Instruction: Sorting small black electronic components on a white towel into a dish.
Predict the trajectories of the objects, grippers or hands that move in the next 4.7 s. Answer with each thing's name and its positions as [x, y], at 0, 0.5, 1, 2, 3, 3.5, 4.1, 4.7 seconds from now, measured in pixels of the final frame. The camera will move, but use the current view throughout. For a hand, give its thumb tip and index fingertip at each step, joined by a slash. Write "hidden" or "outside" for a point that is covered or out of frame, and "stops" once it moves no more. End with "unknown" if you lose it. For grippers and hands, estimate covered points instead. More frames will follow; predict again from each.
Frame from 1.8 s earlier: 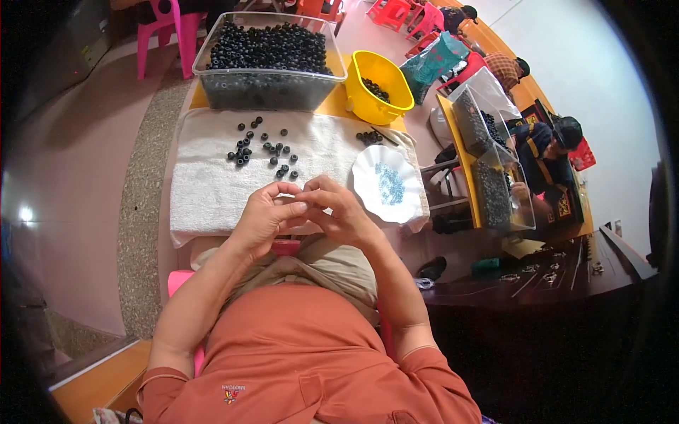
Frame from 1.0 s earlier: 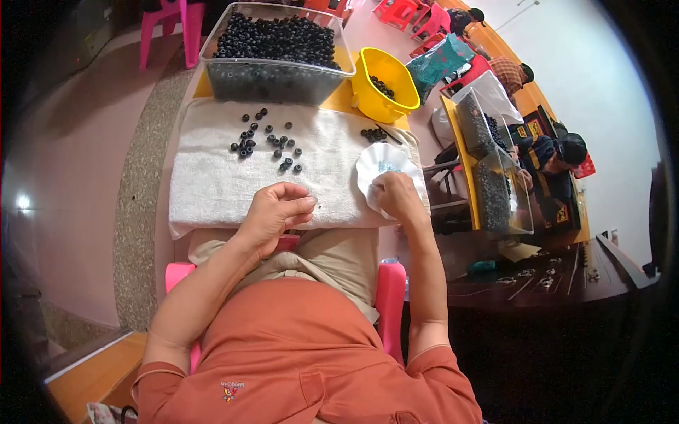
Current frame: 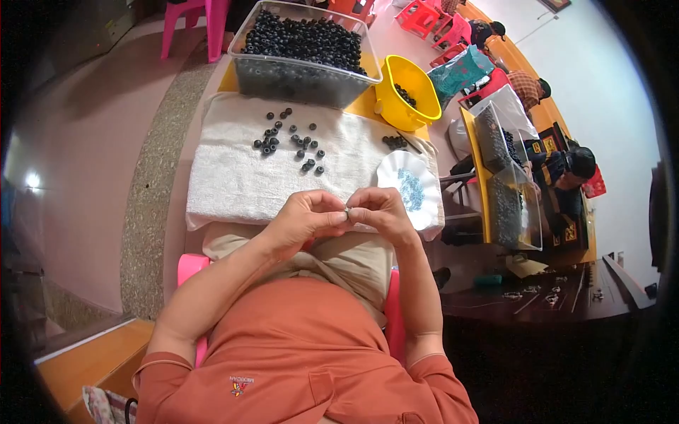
small black ring-shaped component: [347, 211] [342, 206] [331, 188] [328, 184] [325, 181] [324, 181] [331, 187] [339, 200]
small black ring-shaped component: hidden hidden hidden [311, 149] [323, 143] [336, 161] [333, 182] [338, 197]
left hand: [343, 214]/[344, 209] [338, 209]/[335, 204] [325, 187]/[323, 185] [326, 185]/[322, 182] [322, 182]/[318, 182] [322, 182]/[317, 181] [327, 188]/[327, 184] [337, 205]/[331, 196]
right hand: [351, 214]/[349, 210] [348, 219]/[342, 208] [342, 186]/[334, 178] [322, 152]/[319, 148] [329, 149]/[325, 143] [340, 163]/[338, 157] [340, 187]/[336, 182] [347, 201]/[344, 196]

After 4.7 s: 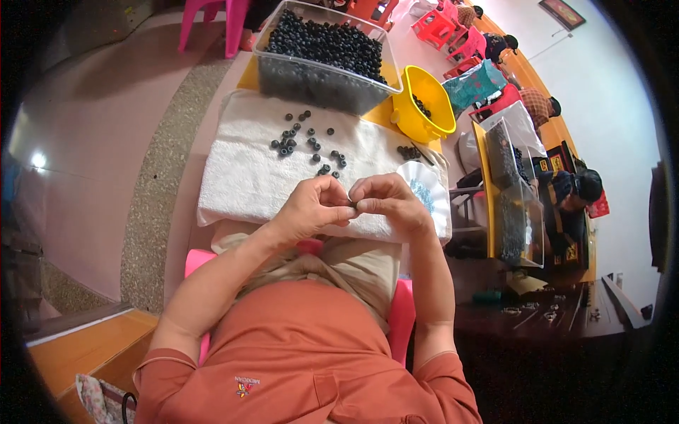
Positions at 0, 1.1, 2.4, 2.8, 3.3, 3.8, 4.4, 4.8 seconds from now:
small black ring-shaped component: [353, 207] [355, 220] [356, 210] [355, 211] [354, 220] [376, 187] hidden hidden
small black ring-shaped component: [353, 204] [355, 218] [357, 210] [356, 211] [355, 220] [377, 186] hidden hidden
right hand: [362, 208]/[358, 203] [361, 221]/[355, 219] [350, 217]/[377, 182] [352, 218]/[375, 184] [354, 226]/[357, 197] [373, 191]/[379, 180] [365, 146]/[366, 133] [333, 139]/[334, 128]

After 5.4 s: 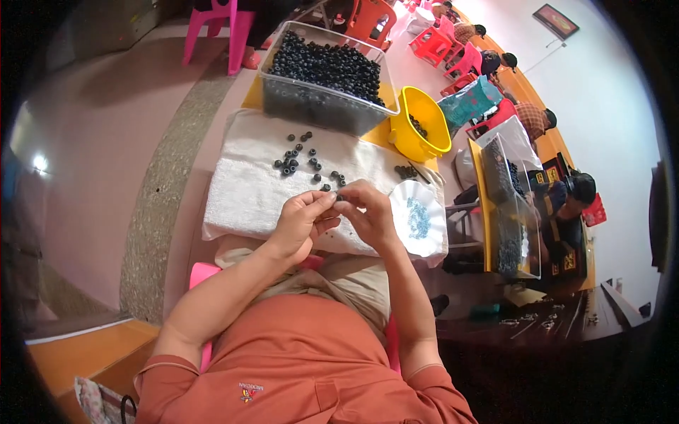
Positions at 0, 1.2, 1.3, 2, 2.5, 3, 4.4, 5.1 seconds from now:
small black ring-shaped component: [338, 197] [345, 215] [345, 215] [351, 217] [351, 218] [356, 226] [359, 234] [353, 223]
left hand: [331, 196]/[333, 199] [341, 220]/[338, 212] [339, 218]/[336, 212] [342, 217]/[343, 213] [342, 218]/[343, 215] [347, 222]/[350, 219] [355, 235]/[350, 228] [347, 219]/[342, 216]
right hand: [338, 205]/[342, 195] [342, 228]/[345, 212] [341, 228]/[346, 212] [409, 218]/[406, 214] [405, 216]/[404, 214] [390, 218]/[388, 213] [362, 230]/[359, 236] [355, 229]/[355, 215]

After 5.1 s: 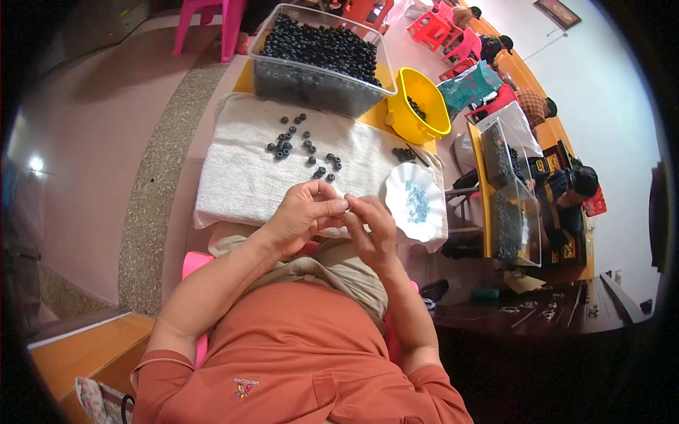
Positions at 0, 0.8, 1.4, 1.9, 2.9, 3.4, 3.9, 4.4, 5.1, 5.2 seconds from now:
small black ring-shaped component: hidden hidden hidden hidden [288, 145] [321, 146] [346, 173] [351, 190] [352, 201] [353, 203]
left hand: [342, 202]/[336, 199] [347, 201]/[341, 198] [348, 205]/[343, 203] [348, 205]/[344, 205] [351, 206]/[345, 205] [348, 205]/[343, 203] [341, 197]/[336, 198] [341, 199]/[338, 198] [346, 207]/[348, 202] [347, 209]/[349, 204]
right hand: [350, 213]/[350, 198] [320, 150]/[320, 148] [311, 149]/[316, 142] [292, 162]/[288, 144] [292, 144]/[297, 145] [327, 151]/[320, 144] [353, 168]/[346, 163] [364, 185]/[353, 184] [360, 200]/[354, 198] [360, 201]/[354, 199]

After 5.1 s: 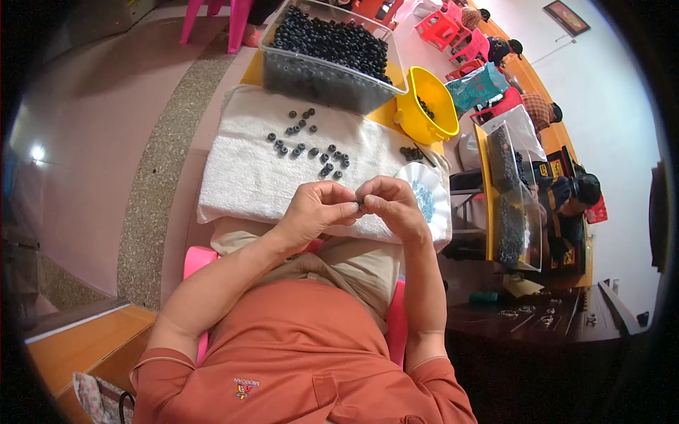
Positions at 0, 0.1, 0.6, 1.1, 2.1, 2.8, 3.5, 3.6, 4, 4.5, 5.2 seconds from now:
small black ring-shaped component: [359, 205] [360, 205] [359, 211] [354, 203] [352, 199] [353, 201] [363, 200] [364, 198] [403, 151] hidden hidden
small black ring-shaped component: [361, 200] [361, 202] [360, 209] [355, 203] [352, 199] [353, 201] [363, 200] [364, 198] [403, 151] hidden hidden
left hand: [354, 206]/[356, 201] [355, 208]/[357, 203] [356, 211]/[351, 207] [350, 203]/[344, 199] [346, 202]/[339, 199] [351, 203]/[346, 203] [344, 190]/[341, 193] [343, 190]/[341, 193] [340, 191]/[337, 193] [342, 197]/[338, 197] [337, 188]/[333, 187]
right hand: [368, 199]/[362, 197] [368, 201]/[362, 199] [365, 208]/[360, 206] [356, 206]/[353, 197] [347, 211]/[354, 191] [347, 210]/[365, 185] [355, 203]/[374, 184] [357, 203]/[374, 184] [412, 156]/[416, 146] [395, 139]/[394, 130] [347, 181]/[348, 167]

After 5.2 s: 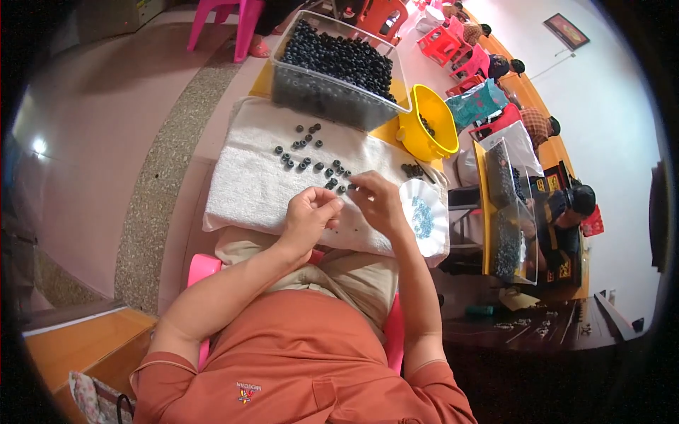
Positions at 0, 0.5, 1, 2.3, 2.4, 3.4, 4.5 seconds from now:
small black ring-shaped component: [351, 187] [351, 210] [356, 217] [359, 227] stops
left hand: [340, 202]/[337, 202] [345, 212]/[344, 211] [348, 218]/[348, 215] [353, 225]/[351, 221] [353, 225]/[351, 221] [355, 228]/[352, 223] [356, 230]/[355, 226]
right hand: [350, 196]/[352, 182] [347, 222]/[351, 207] [350, 226]/[357, 209] [414, 216]/[413, 214] [414, 216]/[413, 214] [409, 219]/[413, 214] [417, 213]/[416, 207]

